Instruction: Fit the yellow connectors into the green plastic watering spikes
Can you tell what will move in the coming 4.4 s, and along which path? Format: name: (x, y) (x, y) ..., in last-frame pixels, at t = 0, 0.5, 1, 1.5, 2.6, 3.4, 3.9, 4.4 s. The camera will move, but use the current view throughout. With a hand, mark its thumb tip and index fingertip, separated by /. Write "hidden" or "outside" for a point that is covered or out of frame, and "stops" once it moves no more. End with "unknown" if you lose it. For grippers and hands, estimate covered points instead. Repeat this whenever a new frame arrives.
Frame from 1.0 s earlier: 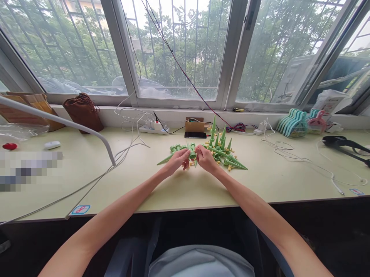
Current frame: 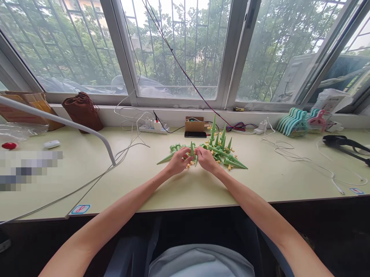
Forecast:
left hand: (195, 157)/(192, 157) (193, 157)/(191, 158) (193, 157)/(192, 157) (193, 157)/(195, 157) (194, 148)/(191, 153) (195, 153)/(192, 150) (196, 158)/(194, 151) (196, 155)/(191, 147)

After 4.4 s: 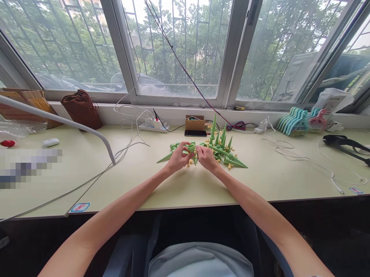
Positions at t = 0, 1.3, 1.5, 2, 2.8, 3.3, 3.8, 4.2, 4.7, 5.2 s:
left hand: (196, 154)/(191, 146) (191, 146)/(193, 162) (191, 146)/(190, 162) (196, 154)/(190, 159) (195, 158)/(188, 160) (193, 157)/(191, 159) (194, 154)/(189, 150) (192, 146)/(190, 152) (194, 150)/(191, 149) (195, 155)/(191, 148)

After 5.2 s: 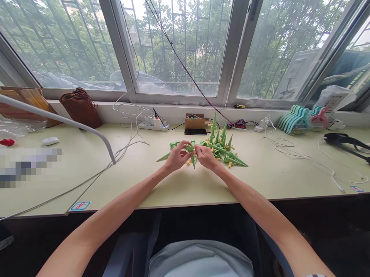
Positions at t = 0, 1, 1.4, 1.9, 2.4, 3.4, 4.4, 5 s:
left hand: (195, 153)/(191, 146) (190, 144)/(190, 145) (187, 141)/(190, 154) (190, 143)/(192, 151) (190, 145)/(190, 149) (196, 156)/(194, 146) (188, 142)/(188, 145) (192, 145)/(192, 153)

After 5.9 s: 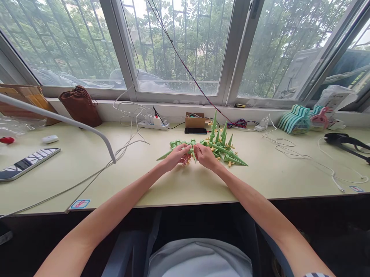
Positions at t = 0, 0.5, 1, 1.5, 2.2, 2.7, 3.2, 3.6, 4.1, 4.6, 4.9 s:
left hand: (193, 146)/(190, 150) (196, 152)/(192, 147) (195, 155)/(192, 148) (196, 155)/(193, 149) (196, 155)/(194, 148) (194, 155)/(193, 148) (196, 153)/(192, 145) (189, 140)/(194, 147) (191, 144)/(191, 148) (196, 151)/(193, 145) (198, 156)/(195, 146)

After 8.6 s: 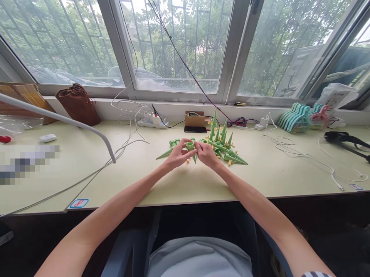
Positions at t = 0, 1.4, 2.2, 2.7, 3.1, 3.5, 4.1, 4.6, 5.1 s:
left hand: (198, 151)/(193, 144) (191, 144)/(192, 149) (195, 147)/(192, 144) (197, 153)/(193, 142) (197, 153)/(192, 138) (192, 144)/(190, 141) (188, 139)/(192, 151) (193, 143)/(194, 152) (193, 145)/(191, 148)

